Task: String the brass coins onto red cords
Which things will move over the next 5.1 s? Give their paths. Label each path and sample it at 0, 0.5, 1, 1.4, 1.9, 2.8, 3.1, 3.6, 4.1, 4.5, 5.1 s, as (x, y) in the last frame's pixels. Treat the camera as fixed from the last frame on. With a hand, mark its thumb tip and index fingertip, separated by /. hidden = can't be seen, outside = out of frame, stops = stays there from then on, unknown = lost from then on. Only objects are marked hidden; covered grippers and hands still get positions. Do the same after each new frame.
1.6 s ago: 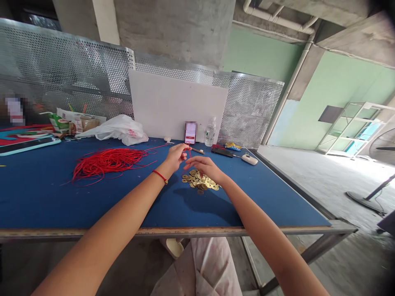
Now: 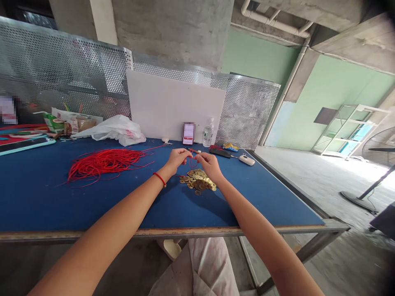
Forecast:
left hand: (191, 154)/(191, 156) (196, 157)/(195, 160) (197, 162)/(196, 165) (196, 164)/(196, 167) (197, 167)/(197, 169) (200, 166)/(199, 169) (196, 161)/(195, 162) (195, 159)/(195, 160) (198, 161)/(198, 163) (199, 164)/(192, 165) (203, 157)/(193, 163)
right hand: (197, 156)/(193, 160) (199, 157)/(197, 159) (197, 158)/(198, 160) (198, 160)/(198, 162) (200, 162)/(201, 161) (205, 154)/(204, 152) (199, 157)/(195, 162) (194, 166)/(191, 157) (201, 159)/(197, 164) stops

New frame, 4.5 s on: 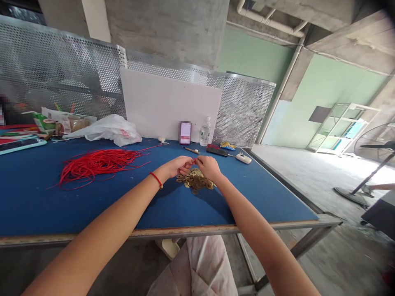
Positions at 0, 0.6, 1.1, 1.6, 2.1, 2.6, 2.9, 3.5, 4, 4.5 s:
left hand: (196, 163)/(189, 164) (199, 156)/(190, 162) (196, 155)/(194, 160) (197, 157)/(196, 157) (196, 155)/(191, 159) (190, 148)/(188, 154) (195, 150)/(193, 156) (192, 153)/(189, 155) (189, 148)/(189, 152) (197, 159)/(195, 157)
right hand: (197, 160)/(195, 166) (195, 160)/(193, 164) (198, 157)/(193, 160) (198, 157)/(194, 162) (201, 155)/(197, 160) (203, 153)/(200, 158) (203, 153)/(200, 158) (207, 151)/(204, 156) (201, 154)/(199, 160) (203, 153)/(200, 158)

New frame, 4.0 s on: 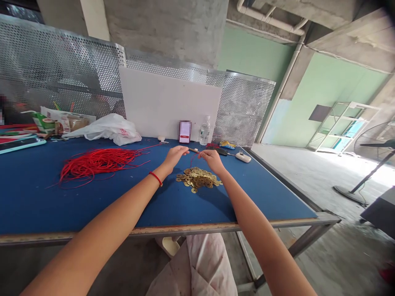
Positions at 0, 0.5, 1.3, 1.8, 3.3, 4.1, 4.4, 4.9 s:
red cord: (194, 155) (196, 158) (193, 167) (190, 169) (192, 166) (191, 164) (191, 163) (194, 161)
brass coin: hidden hidden hidden (195, 172) (196, 164) (196, 158) (196, 157) (198, 155)
left hand: (188, 147)/(189, 151) (196, 157)/(194, 155) (192, 166)/(188, 164) (192, 171)/(191, 168) (193, 165)/(191, 165) (197, 161)/(193, 161) (198, 159)/(194, 160) (199, 157)/(195, 159)
right hand: (201, 153)/(198, 159) (203, 152)/(199, 157) (205, 164)/(202, 159) (196, 181)/(195, 174) (197, 165)/(195, 164) (200, 158)/(198, 157) (200, 157)/(198, 156) (199, 155)/(200, 154)

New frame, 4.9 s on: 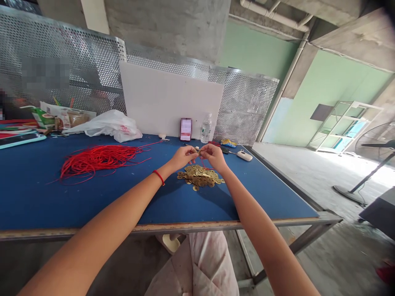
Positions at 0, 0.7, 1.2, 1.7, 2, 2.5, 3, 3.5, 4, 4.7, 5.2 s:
right hand: (201, 153)/(201, 152) (199, 155)/(198, 153) (200, 156)/(200, 155) (199, 158)/(199, 156) (199, 160)/(197, 159) (199, 158)/(199, 159) (200, 157)/(199, 157) (201, 157)/(198, 157) (200, 157)/(198, 156) (199, 157)/(199, 158) (200, 153)/(201, 154)

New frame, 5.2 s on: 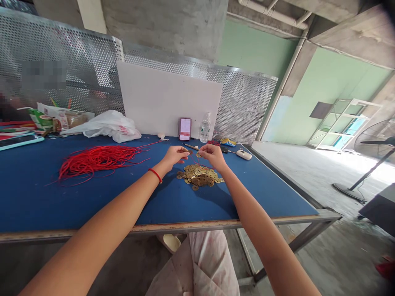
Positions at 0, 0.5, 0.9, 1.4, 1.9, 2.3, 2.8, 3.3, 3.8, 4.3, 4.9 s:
red cord: (192, 157) (192, 162) (197, 162) (202, 154) (205, 156) (204, 154) (202, 153) (201, 156) (200, 157) (199, 157) (197, 161)
left hand: (194, 154)/(189, 154) (196, 158)/(192, 157) (197, 158)/(194, 157) (197, 156)/(194, 155) (199, 156)/(196, 154) (197, 152)/(195, 150) (195, 150)/(194, 148) (197, 152)/(195, 150) (197, 153)/(196, 150) (196, 152)/(194, 150) (200, 158)/(197, 156)
right hand: (199, 153)/(199, 154) (198, 160)/(197, 157) (198, 157)/(199, 163) (220, 136)/(220, 143) (222, 137)/(220, 138) (220, 143)/(224, 144) (220, 141)/(221, 139) (201, 150)/(198, 149) (199, 151)/(198, 150) (199, 151)/(197, 148) (198, 153)/(197, 155)

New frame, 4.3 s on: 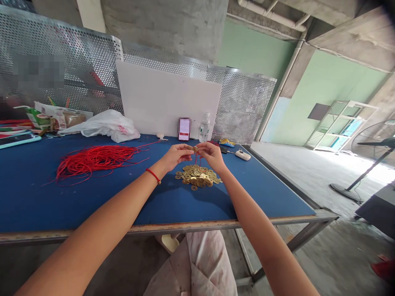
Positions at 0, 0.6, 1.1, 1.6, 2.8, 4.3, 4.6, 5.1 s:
brass coin: (195, 150) (195, 153) (186, 149) (185, 150) (185, 149) (194, 153) stops
left hand: (195, 152)/(193, 150) (198, 158)/(196, 157) (189, 151)/(185, 150) (188, 153)/(186, 152) (187, 151)/(184, 150) (194, 156)/(192, 155) (195, 156)/(194, 156) (196, 158)/(195, 158)
right hand: (198, 151)/(196, 148) (197, 153)/(196, 155) (224, 149)/(225, 148) (206, 150)/(205, 148) (199, 149)/(195, 146) (193, 157)/(195, 164) (195, 155)/(198, 161) (196, 158)/(197, 155)

